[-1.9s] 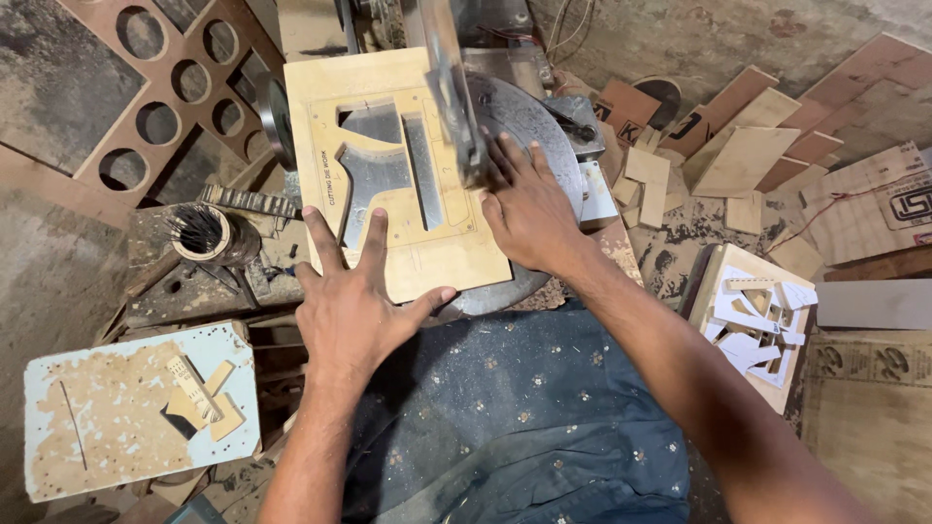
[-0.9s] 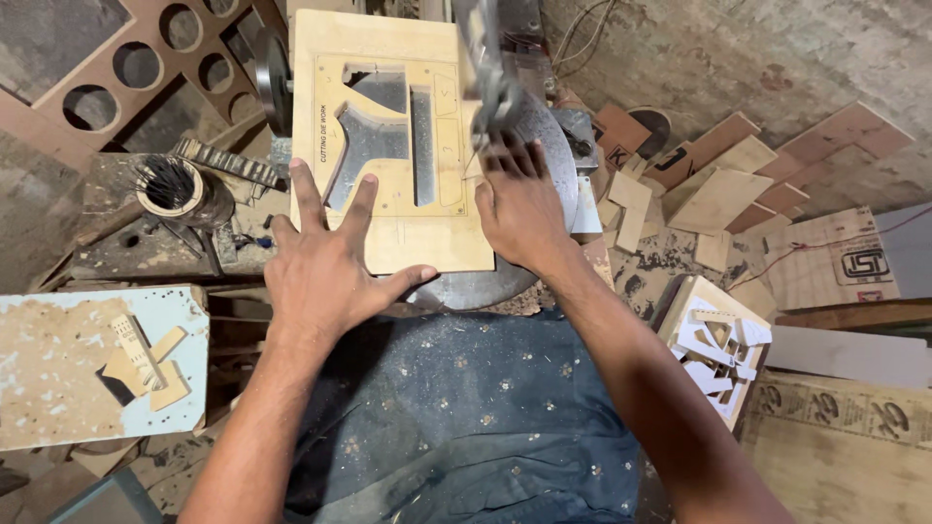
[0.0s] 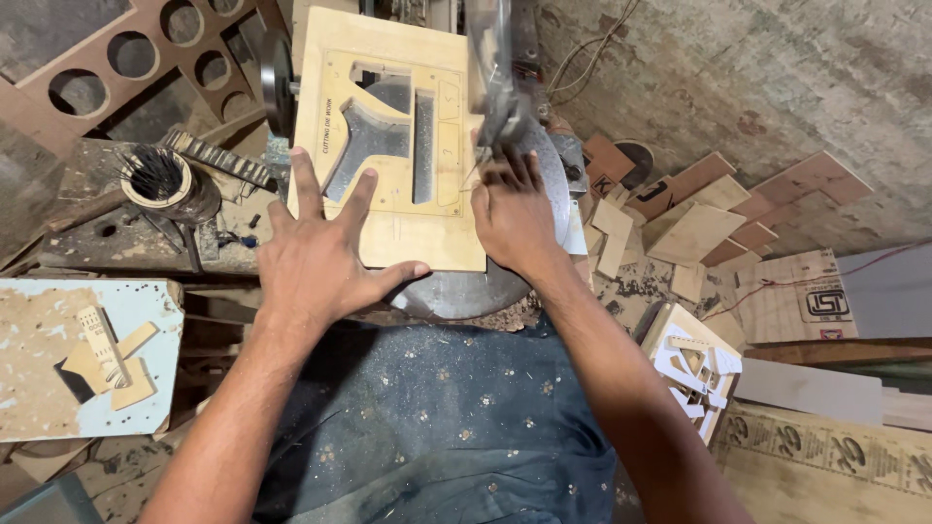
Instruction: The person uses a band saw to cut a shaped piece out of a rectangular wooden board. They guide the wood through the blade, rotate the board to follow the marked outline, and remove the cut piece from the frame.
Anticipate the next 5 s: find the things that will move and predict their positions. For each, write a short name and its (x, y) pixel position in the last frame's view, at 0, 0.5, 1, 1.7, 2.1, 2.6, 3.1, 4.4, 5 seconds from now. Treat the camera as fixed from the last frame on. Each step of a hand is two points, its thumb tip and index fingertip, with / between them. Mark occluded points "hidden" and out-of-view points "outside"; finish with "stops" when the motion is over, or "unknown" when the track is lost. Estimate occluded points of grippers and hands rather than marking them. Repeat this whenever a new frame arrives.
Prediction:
rectangular plywood board with cutouts: (390, 143) (392, 140) (382, 150) (357, 184) (348, 203) (358, 231) (357, 224) (362, 221) (388, 267)
left hand: (421, 273)/(365, 174) (425, 267)/(364, 173) (428, 270)/(362, 178) (429, 299)/(363, 239) (403, 339)/(381, 274) (392, 346)/(376, 278) (399, 343)/(379, 277) (419, 193)/(442, 162) (423, 211)/(422, 167)
right hand: (478, 189)/(482, 175) (479, 185)/(483, 178) (463, 230)/(481, 197) (469, 233)/(475, 181) (477, 224)/(470, 189) (472, 215)/(463, 189) (474, 208)/(466, 187) (480, 195)/(480, 164) (467, 247)/(489, 194)

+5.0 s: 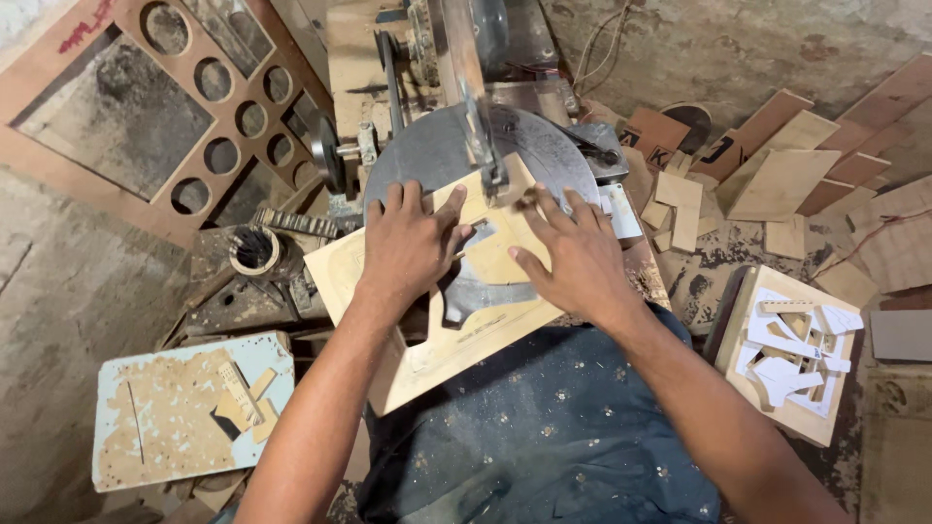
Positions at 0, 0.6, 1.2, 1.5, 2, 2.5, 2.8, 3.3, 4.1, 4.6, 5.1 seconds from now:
rectangular plywood board with cutouts: (449, 284) (490, 291) (524, 280) (530, 270) (542, 260) (534, 264) (533, 263) (539, 260) (542, 252) (536, 244) (535, 240)
left hand: (469, 228)/(460, 190) (483, 244)/(453, 203) (482, 246)/(460, 213) (468, 225)/(462, 181) (469, 233)/(457, 182) (466, 238)/(453, 188) (463, 240)/(452, 188) (467, 233)/(454, 183) (469, 224)/(456, 173) (472, 216)/(457, 166) (471, 212)/(457, 162)
right hand: (514, 251)/(525, 199) (521, 227)/(529, 204) (517, 214)/(512, 190) (520, 205)/(522, 185) (519, 198)/(506, 169) (590, 305)/(632, 244) (592, 305)/(627, 251) (593, 298)/(618, 247) (594, 289)/(618, 238) (596, 283)/(623, 232) (594, 278)/(622, 225)

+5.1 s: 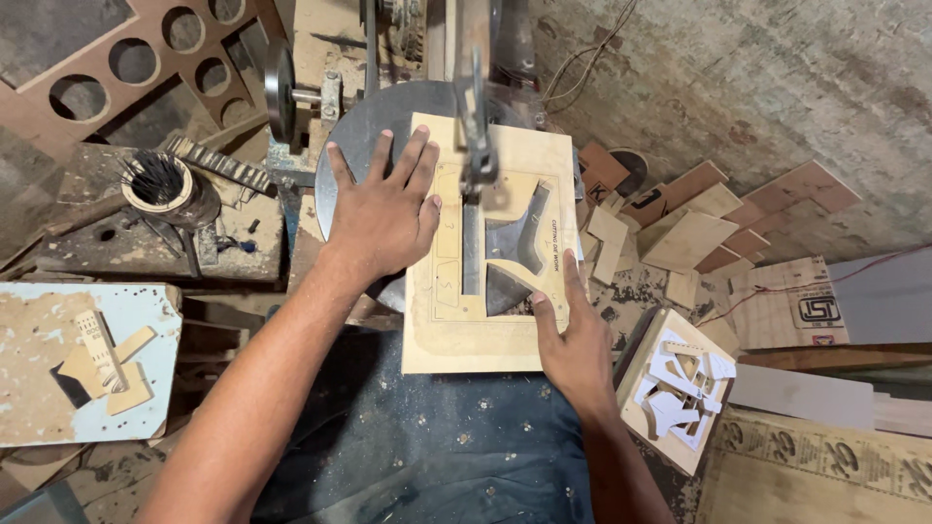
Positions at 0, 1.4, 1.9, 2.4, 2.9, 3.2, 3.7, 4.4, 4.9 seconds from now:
rectangular plywood board with cutouts: (489, 245) (489, 232) (489, 229) (488, 225) (488, 222) (488, 219) (487, 210) (487, 201) (486, 195)
left hand: (431, 200)/(426, 143) (430, 182)/(427, 129) (428, 177)/(425, 125) (423, 172)/(423, 121) (424, 167)/(424, 116) (423, 164)/(423, 113) (426, 157)/(426, 105) (424, 147)/(425, 96) (426, 141)/(425, 90)
right hand: (539, 294)/(574, 248) (538, 285)/(573, 241) (537, 279)/(571, 237) (534, 276)/(567, 232) (531, 269)/(565, 226) (530, 265)/(565, 224) (530, 260)/(565, 217) (529, 249)/(564, 207) (528, 243)/(563, 198)

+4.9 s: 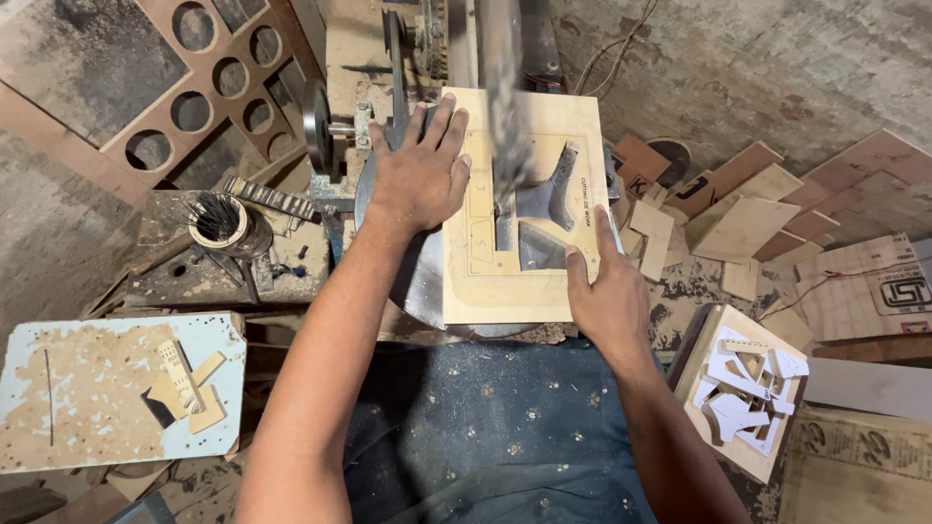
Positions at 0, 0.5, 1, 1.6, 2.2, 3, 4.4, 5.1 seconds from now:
rectangular plywood board with cutouts: (524, 207) (529, 207) (520, 204) (514, 197) (457, 181) (460, 175) (458, 159) (455, 166)
left hand: (461, 160)/(456, 111) (457, 160)/(454, 111) (449, 167)/(438, 115) (438, 174)/(416, 123) (433, 265)/(375, 243) (455, 255)/(421, 198) (459, 238)/(423, 183) (459, 244)/(418, 191)
right hand: (571, 251)/(604, 203) (531, 316)/(542, 285) (523, 324)/(546, 280) (537, 305)/(559, 263) (521, 230)/(561, 181) (526, 222)/(540, 172) (533, 202)/(547, 164) (500, 266)/(525, 217)

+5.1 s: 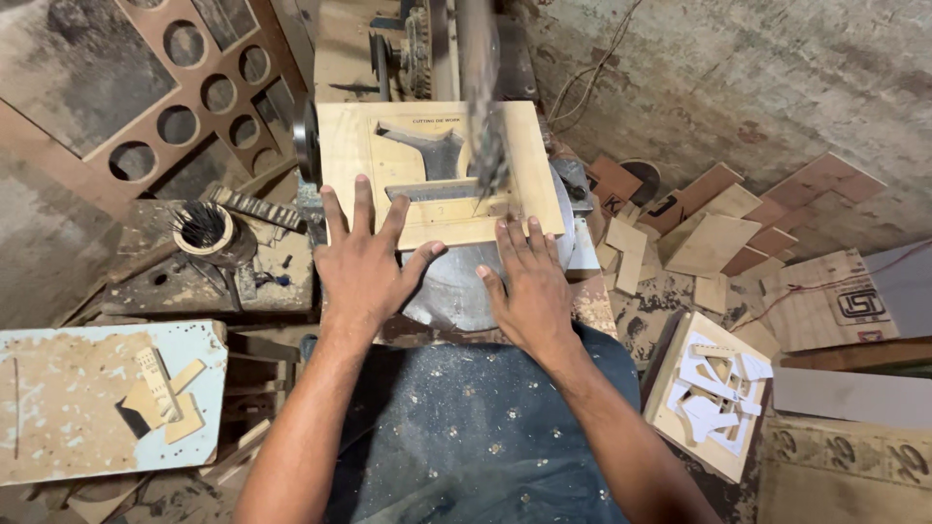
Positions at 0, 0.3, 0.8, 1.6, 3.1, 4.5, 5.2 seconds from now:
rectangular plywood board with cutouts: (437, 173) (430, 177) (420, 191) (413, 247) (408, 235) (411, 223) (408, 217)
left hand: (440, 246)/(401, 197) (436, 255)/(397, 208) (431, 270)/(390, 222) (415, 344)/(461, 294) (431, 327)/(456, 269) (430, 311)/(456, 254) (473, 360)/(460, 247)
right hand: (479, 268)/(502, 222) (480, 266)/(504, 222) (481, 259)/(503, 217) (484, 232)/(486, 219) (493, 218)/(488, 186) (488, 208)/(488, 191) (490, 202)/(489, 172)

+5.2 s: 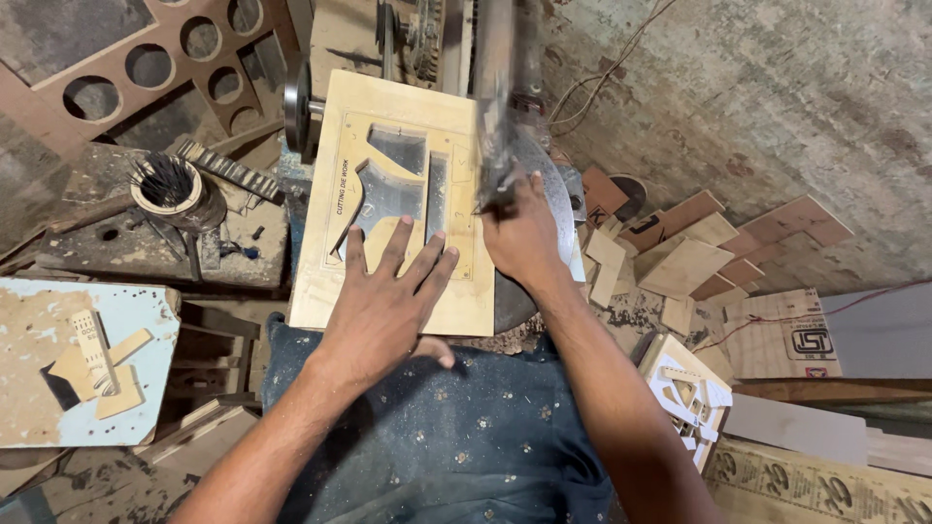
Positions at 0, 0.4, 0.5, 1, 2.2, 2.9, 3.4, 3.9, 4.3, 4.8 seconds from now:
rectangular plywood board with cutouts: (399, 207) (398, 200) (399, 200) (403, 198) (413, 214) (412, 233) (407, 220) stops
small cut wooden piece: hidden hidden hidden hidden hidden hidden hidden (537, 433) (73, 373) hidden
left hand: (450, 368)/(451, 247) (461, 347)/(458, 243) (461, 346)/(458, 243) (464, 341)/(456, 241) (432, 358)/(453, 249) (380, 351)/(451, 272) (435, 330)/(472, 249) (511, 426)/(524, 345) (125, 360)/(85, 353) (139, 333)/(72, 316)
right hand: (487, 202)/(489, 170) (489, 198)/(498, 156) (489, 197)/(500, 153) (492, 198)/(501, 145) (546, 269)/(559, 233) (528, 358)/(527, 351) (452, 311)/(481, 278) (531, 430)/(533, 421) (471, 425)/(476, 387) (550, 371)/(555, 358)

